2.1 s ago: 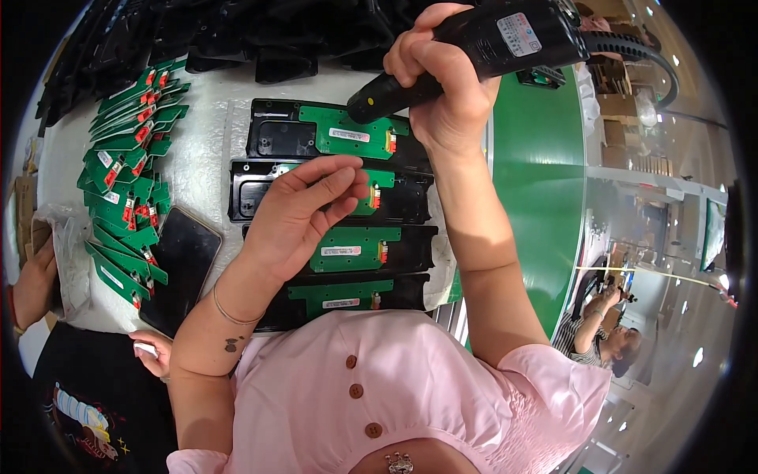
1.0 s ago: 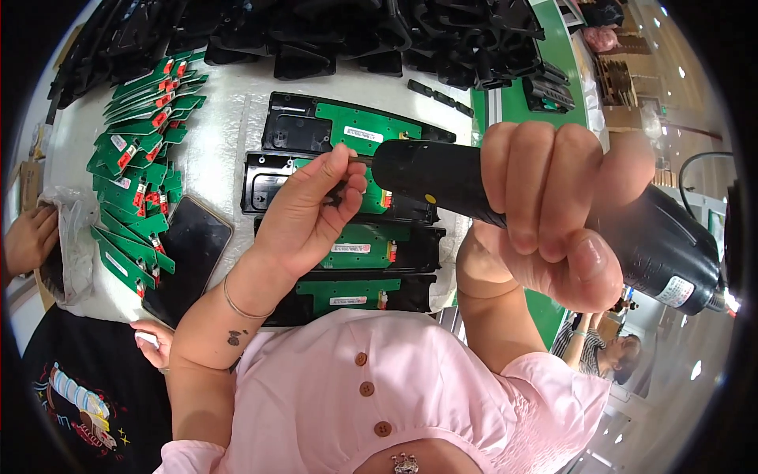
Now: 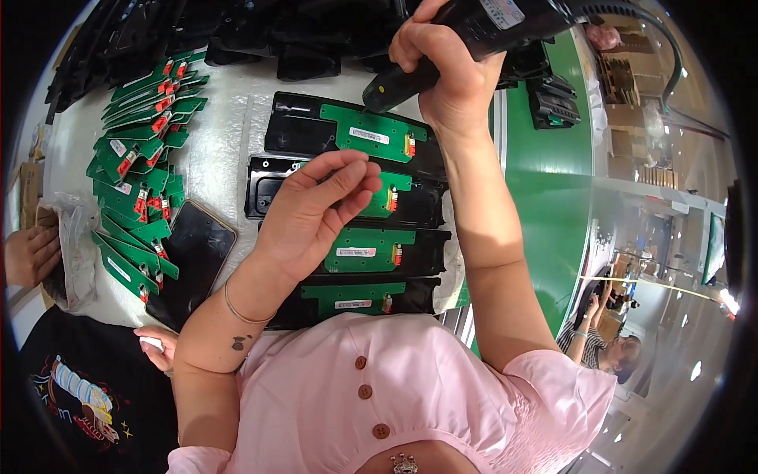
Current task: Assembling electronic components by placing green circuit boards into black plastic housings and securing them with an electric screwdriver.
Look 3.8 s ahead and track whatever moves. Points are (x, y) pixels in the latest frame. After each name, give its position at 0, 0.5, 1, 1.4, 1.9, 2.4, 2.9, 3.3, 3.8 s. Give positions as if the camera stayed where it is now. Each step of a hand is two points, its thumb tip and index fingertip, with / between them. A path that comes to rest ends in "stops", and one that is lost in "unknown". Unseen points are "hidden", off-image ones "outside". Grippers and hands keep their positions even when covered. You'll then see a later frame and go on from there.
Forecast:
black electric screwdriver: (464, 38) (563, 192) (480, 58) (429, 25) (390, 11) (508, 162) (476, 91) (463, 85) (547, 165)
handful of small black screws: (336, 199) (325, 192) (347, 194) (337, 202) (321, 190) (321, 189) (365, 218) (352, 211) (350, 208)
left hand: (351, 167)/(364, 155) (326, 147)/(347, 147) (338, 151)/(379, 151) (345, 158)/(366, 164) (324, 147)/(336, 143) (311, 140)/(329, 146) (371, 180)/(399, 184) (361, 170)/(386, 177) (362, 172)/(381, 166)
right hand: (420, 20)/(427, 9) (610, 256)/(679, 189) (430, 42)/outside (374, 7)/outside (340, 5)/outside (565, 219)/(633, 131) (450, 90)/(442, 48) (422, 91)/(417, 56) (529, 186)/(605, 113)

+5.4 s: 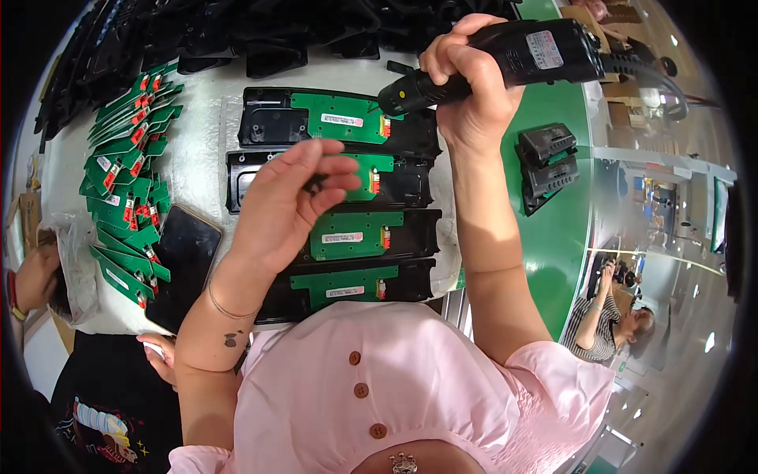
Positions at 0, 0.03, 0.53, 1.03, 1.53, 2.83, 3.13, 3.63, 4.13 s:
black electric screwdriver: (491, 62) (488, 60) (471, 54) (505, 132) (560, 213) (494, 42) (477, 31) (493, 32) (545, 211)
handful of small black screws: (315, 184) (308, 182) (298, 165) (304, 172) (332, 202) (348, 209) (341, 205) (330, 197) (320, 190)
left hand: (311, 152)/(343, 148) (303, 148)/(337, 145) (285, 129)/(313, 126) (308, 143)/(329, 134) (350, 156)/(369, 164) (347, 171)/(378, 180) (341, 178)/(358, 182) (326, 160)/(341, 155) (316, 147)/(335, 154)
right hand: (460, 50)/(461, 28) (455, 45)/(455, 23) (431, 36)/(440, 17) (472, 127)/(468, 89) (527, 242)/(620, 186) (466, 29)/(467, 11) (441, 12)/(447, 1) (456, 26)/(462, 14) (575, 283)/(623, 216)

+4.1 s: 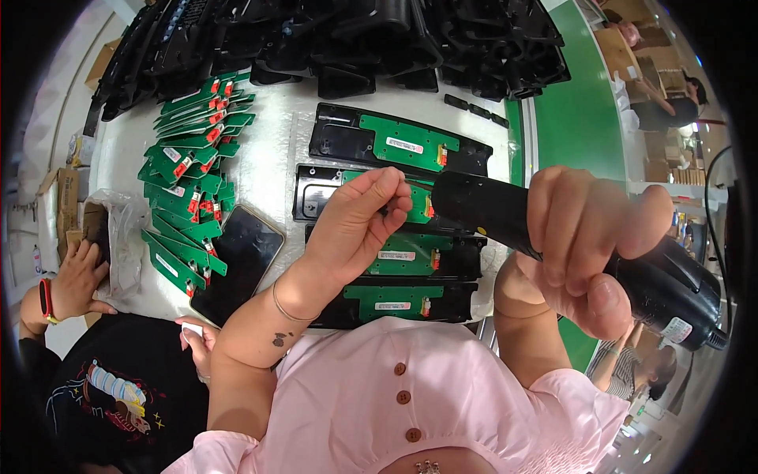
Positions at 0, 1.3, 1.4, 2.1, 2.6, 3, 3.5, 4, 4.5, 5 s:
black electric screwdriver: (574, 237) (564, 117) (564, 115) (558, 108) (592, 191) (572, 235) (552, 139) (544, 129) (580, 251) (567, 260)
handful of small black screws: (384, 210) (393, 216) (392, 220) (387, 220) (394, 223) (400, 225) (408, 237) (398, 229) (404, 236) (410, 243)
left hand: (384, 171)/(399, 179) (392, 185)/(411, 180) (395, 191)/(411, 184) (390, 192)/(404, 178) (397, 190)/(412, 184) (393, 189)/(421, 192) (411, 203)/(435, 213) (408, 195)/(424, 196) (405, 198)/(417, 189) (419, 206)/(440, 218)
right hand: (593, 290)/(633, 242) (542, 96)/(549, 80) (541, 93)/(548, 78) (530, 90)/(538, 78) (617, 218)/(647, 184) (582, 294)/(627, 255) (532, 128)/(532, 101) (510, 120)/(512, 101) (616, 306)/(653, 256) (571, 293)/(627, 256)

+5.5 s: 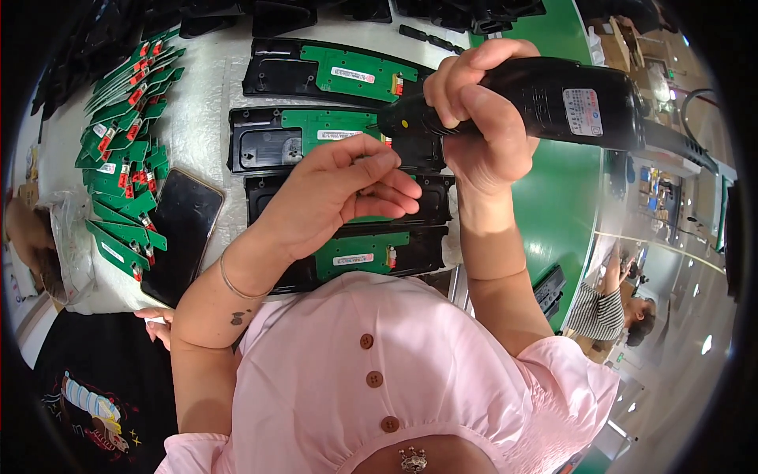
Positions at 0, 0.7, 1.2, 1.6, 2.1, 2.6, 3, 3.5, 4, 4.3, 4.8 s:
black electric screwdriver: (514, 100) (596, 215) (595, 251) (535, 95) (500, 51) (540, 90) (579, 261) (578, 243) (524, 145) (516, 135) (581, 260)
handful of small black screws: (350, 180) (334, 174) (365, 186) (366, 212) (340, 212) (352, 211) (361, 210) (377, 214) (353, 228) (346, 225) (367, 226)
left hand: (383, 153)/(403, 167) (339, 124)/(361, 123) (360, 135)/(383, 147) (371, 176)/(402, 172) (347, 176)/(366, 167) (332, 160)/(348, 152) (357, 168)/(375, 170) (371, 171)/(408, 179) (355, 197)/(387, 189) (344, 194)/(373, 196) (361, 179)/(377, 172)
right hand: (472, 91)/(479, 54) (602, 267)/(693, 238) (600, 313)/(675, 282) (503, 78)/(508, 45) (448, 34)/(458, 13) (507, 79)/(526, 33) (596, 352)/(647, 303) (580, 269)/(635, 223) (482, 134)/(489, 94) (448, 124)/(461, 97) (603, 320)/(639, 289)

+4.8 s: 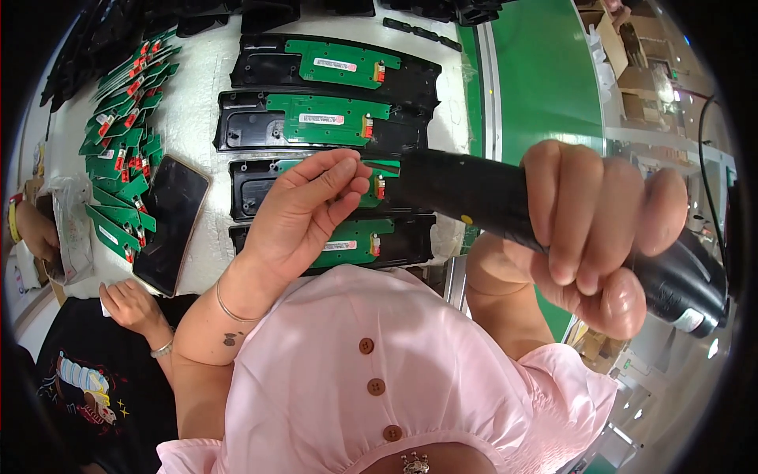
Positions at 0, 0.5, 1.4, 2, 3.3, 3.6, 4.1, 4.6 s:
black electric screwdriver: (563, 216) (561, 148) (510, 62) (560, 153) (441, 88) (427, 67) (571, 287) (508, 61)
handful of small black screws: (344, 207) (365, 210) (330, 212) (329, 201) hidden hidden hidden hidden
left hand: (337, 160)/(355, 154) (370, 167)/(405, 175) (333, 183)/(349, 175) (326, 161)/(346, 159) (314, 186)/(332, 177) (305, 171)/(321, 161) (305, 182)/(329, 164) (329, 170)/(361, 163)
right hand: (598, 289)/(641, 247) (528, 139)/(567, 84) (469, 54)/(470, 28) (562, 178)/(631, 117) (335, 108)/(346, 72) (347, 87)/(364, 57) (493, 327)/(516, 286) (430, 56)/outside

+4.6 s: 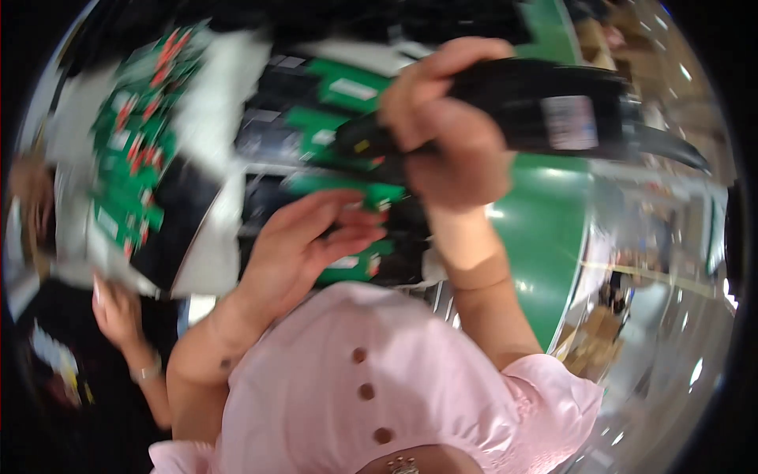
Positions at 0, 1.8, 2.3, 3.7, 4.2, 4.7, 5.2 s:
black electric screwdriver: (486, 113) (403, 87) (385, 69) (446, 205) (401, 59) (380, 40) (395, 206)
handful of small black screws: hidden (301, 236) hidden (281, 225) (303, 231) (294, 224) (284, 217)
left hand: (323, 202)/(351, 195) (281, 189)/(323, 183) (288, 202)/(305, 194) (279, 184)/(308, 192) (295, 205)/(321, 194) (286, 199)/(302, 184) (266, 184)/(288, 179)
right hand: (419, 108)/(426, 55) (373, 86)/(362, 43) (330, 82)/(333, 49) (505, 264)/(559, 210) (360, 50)/(371, 22) (329, 44)/(342, 20) (469, 300)/(541, 200)

